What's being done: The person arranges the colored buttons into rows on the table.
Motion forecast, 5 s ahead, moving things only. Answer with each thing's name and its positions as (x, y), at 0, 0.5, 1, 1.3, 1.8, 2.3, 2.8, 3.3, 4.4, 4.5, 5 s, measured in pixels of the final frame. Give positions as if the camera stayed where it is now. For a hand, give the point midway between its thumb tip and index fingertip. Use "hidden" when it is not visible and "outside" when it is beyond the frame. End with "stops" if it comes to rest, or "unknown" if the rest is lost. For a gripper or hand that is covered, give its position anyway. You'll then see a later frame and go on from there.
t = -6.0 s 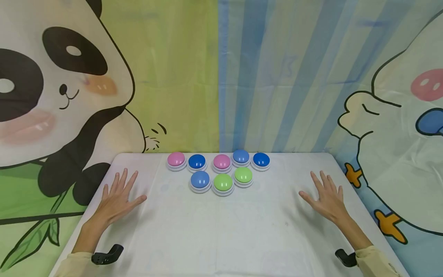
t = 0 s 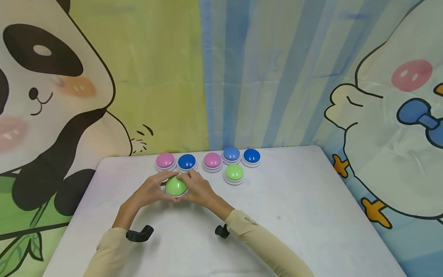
green dome button: (176, 187) (162, 190) (156, 197) (156, 201) stops
left hand: (175, 189) (160, 193) (155, 199) (155, 204) (158, 208) stops
right hand: (174, 189) (160, 194) (154, 200) (154, 205) (155, 207) (159, 207) stops

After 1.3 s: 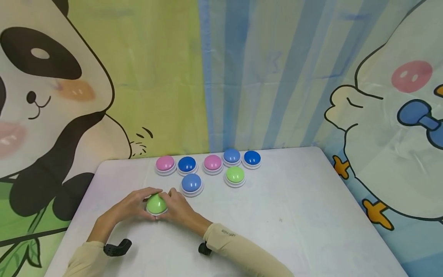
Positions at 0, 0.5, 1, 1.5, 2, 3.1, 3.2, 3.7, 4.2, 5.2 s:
left hand: (155, 208) (158, 211) (158, 210) (158, 210) (158, 210) (158, 209) (158, 209) (159, 209) (159, 208) (158, 192)
right hand: (154, 208) (155, 210) (159, 211) (160, 211) (160, 211) (159, 210) (160, 210) (160, 210) (159, 209) (161, 201)

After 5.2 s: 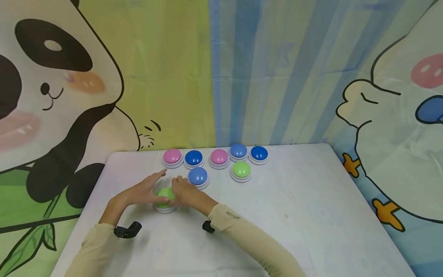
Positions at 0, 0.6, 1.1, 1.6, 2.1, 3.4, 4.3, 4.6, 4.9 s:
pink dome button: (172, 157) (172, 157) (170, 157) (169, 155) (170, 153) (185, 189) (217, 189) (218, 195) (219, 199)
left hand: (165, 185) (160, 162) (169, 158) (166, 156) (166, 154) (182, 192) (215, 193) (216, 198) (216, 203)
right hand: (168, 194) (174, 167) (175, 157) (172, 156) (173, 152) (188, 190) (220, 194) (221, 199) (220, 203)

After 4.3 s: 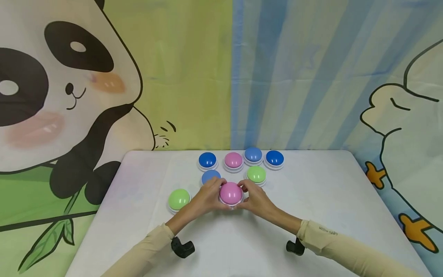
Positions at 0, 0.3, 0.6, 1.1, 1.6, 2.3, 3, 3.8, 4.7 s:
pink dome button: (231, 194) (232, 199) (233, 203) (232, 203) (232, 203) (233, 203) (233, 203) (233, 207) (233, 207)
left hand: (229, 198) (230, 203) (229, 207) (229, 209) (229, 209) (229, 209) (229, 208) (210, 193) (211, 182)
right hand: (234, 198) (234, 204) (233, 208) (233, 210) (233, 211) (233, 211) (232, 211) (231, 193) (212, 185)

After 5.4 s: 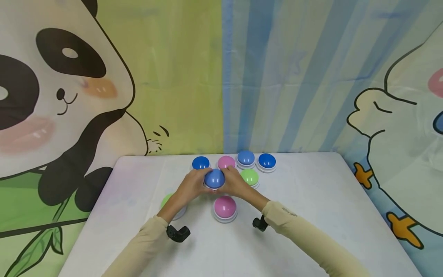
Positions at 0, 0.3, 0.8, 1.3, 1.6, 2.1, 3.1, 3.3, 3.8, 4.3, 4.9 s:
light blue dome button: (215, 180) (217, 184) (221, 199) (238, 202) (257, 203) (275, 199) (275, 210) stops
left hand: (212, 181) (214, 186) (218, 201) (234, 204) (255, 204) (273, 201) (273, 212) stops
right hand: (215, 182) (217, 185) (221, 203) (238, 205) (258, 206) (276, 203) (276, 214) stops

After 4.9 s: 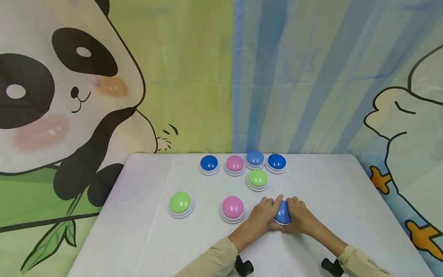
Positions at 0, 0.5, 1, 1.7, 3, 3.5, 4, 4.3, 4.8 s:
left hand: (282, 213) (282, 214) (281, 214) (280, 211) (273, 159) (273, 163) (274, 165) stops
right hand: (283, 218) (283, 218) (283, 218) (286, 216) (282, 171) (279, 165) (281, 165) stops

